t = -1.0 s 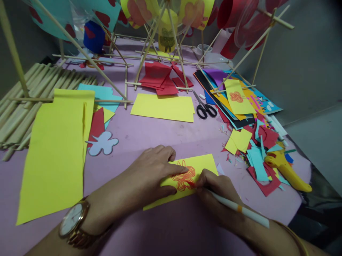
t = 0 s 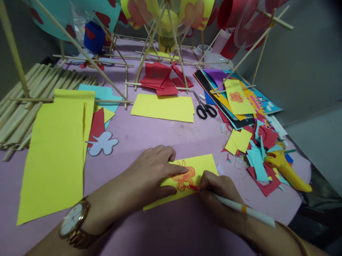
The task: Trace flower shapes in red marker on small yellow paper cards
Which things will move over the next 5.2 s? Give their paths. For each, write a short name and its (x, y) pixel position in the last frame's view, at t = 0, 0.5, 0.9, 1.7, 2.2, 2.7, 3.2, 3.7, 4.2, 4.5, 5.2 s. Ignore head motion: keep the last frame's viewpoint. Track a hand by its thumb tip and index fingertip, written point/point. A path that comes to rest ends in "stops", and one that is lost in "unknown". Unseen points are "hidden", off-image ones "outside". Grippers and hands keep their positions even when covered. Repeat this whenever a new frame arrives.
white marker with red tip: (233, 205) (231, 206) (231, 206) (231, 205) (230, 206) (227, 205) (232, 205) (230, 206) (235, 203) (232, 202) (238, 196)
right hand: (205, 192)/(206, 198) (204, 195)/(206, 199) (205, 193)/(203, 197) (206, 192)/(206, 196) (205, 193)/(204, 197) (203, 195)/(203, 198) (205, 193)/(204, 197) (204, 195)/(204, 198) (205, 189)/(205, 194) (204, 188)/(203, 195) (209, 186)/(209, 193)

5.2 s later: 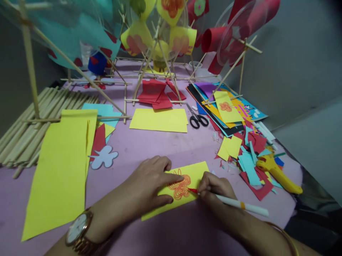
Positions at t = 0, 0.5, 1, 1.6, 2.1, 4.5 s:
white marker with red tip: (230, 201) (228, 196) (226, 196) (220, 215) (209, 209) (240, 196)
left hand: (170, 198)/(184, 181) (168, 200)/(183, 178) (171, 202)/(182, 180) (166, 206)/(181, 184) (168, 208)/(181, 184) (177, 212)/(179, 210)
right hand: (204, 193)/(204, 199) (201, 188)/(202, 191) (201, 185)/(204, 186) (192, 206)/(198, 209) (186, 200)/(189, 205) (218, 173)/(215, 167)

